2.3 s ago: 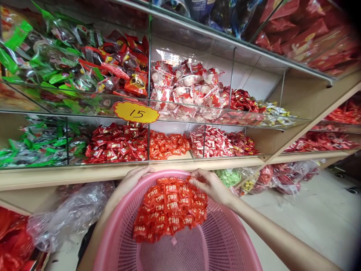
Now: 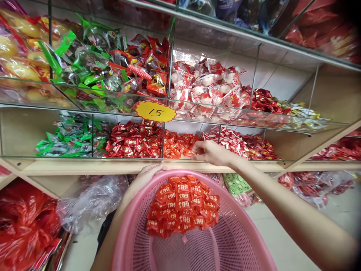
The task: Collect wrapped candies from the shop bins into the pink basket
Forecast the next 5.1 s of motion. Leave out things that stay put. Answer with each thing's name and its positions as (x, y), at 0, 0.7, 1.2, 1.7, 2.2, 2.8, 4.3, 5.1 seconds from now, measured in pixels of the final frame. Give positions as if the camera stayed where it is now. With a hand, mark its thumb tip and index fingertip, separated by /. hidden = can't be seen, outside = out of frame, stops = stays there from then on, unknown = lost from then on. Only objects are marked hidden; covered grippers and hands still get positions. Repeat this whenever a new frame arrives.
right hand: (193, 159)/(193, 157) (180, 211)/(181, 207) (175, 217)/(178, 208) (168, 208)/(168, 201) (171, 157)/(171, 158) (175, 151)/(177, 154) (148, 211)/(152, 215) (171, 161)/(173, 157)

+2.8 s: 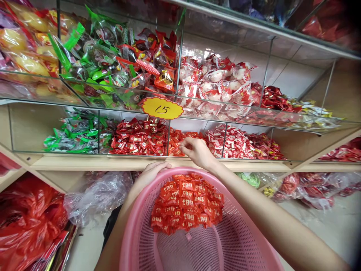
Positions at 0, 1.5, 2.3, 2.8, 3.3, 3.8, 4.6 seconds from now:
left hand: (168, 163)/(172, 167) (168, 162)/(171, 164) (168, 163)/(171, 166) (167, 163)/(170, 167) (170, 166)/(172, 170) stops
right hand: (180, 148)/(182, 152) (153, 208)/(157, 211) (176, 159)/(177, 155) (186, 149)/(186, 151) (180, 169)/(183, 170) (178, 166)/(180, 169) (175, 169)/(179, 166)

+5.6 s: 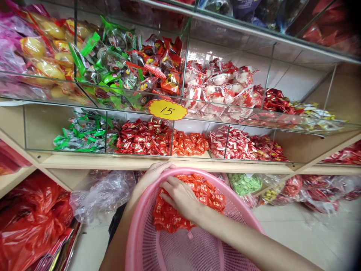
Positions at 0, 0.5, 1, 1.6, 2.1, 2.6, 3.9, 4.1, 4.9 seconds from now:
orange-red wrapped candy: hidden hidden hidden (198, 145) (184, 191) hidden hidden hidden hidden
right hand: (163, 194)/(160, 191) (170, 174)/(170, 175) (190, 154)/(191, 148) (195, 149)/(196, 146) (187, 196)/(184, 192) (180, 197)/(182, 198) (185, 144)/(186, 146) (181, 140)/(186, 144) (182, 170)/(184, 168)

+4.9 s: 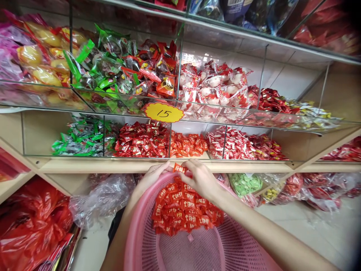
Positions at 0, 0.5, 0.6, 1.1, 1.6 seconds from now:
orange-red wrapped candy: (179, 168) (176, 172) (176, 173) (192, 165) (186, 190)
right hand: (181, 172)/(182, 170) (176, 174)/(180, 175) (177, 174)/(182, 180) (195, 171)/(199, 176) (183, 190)/(193, 196)

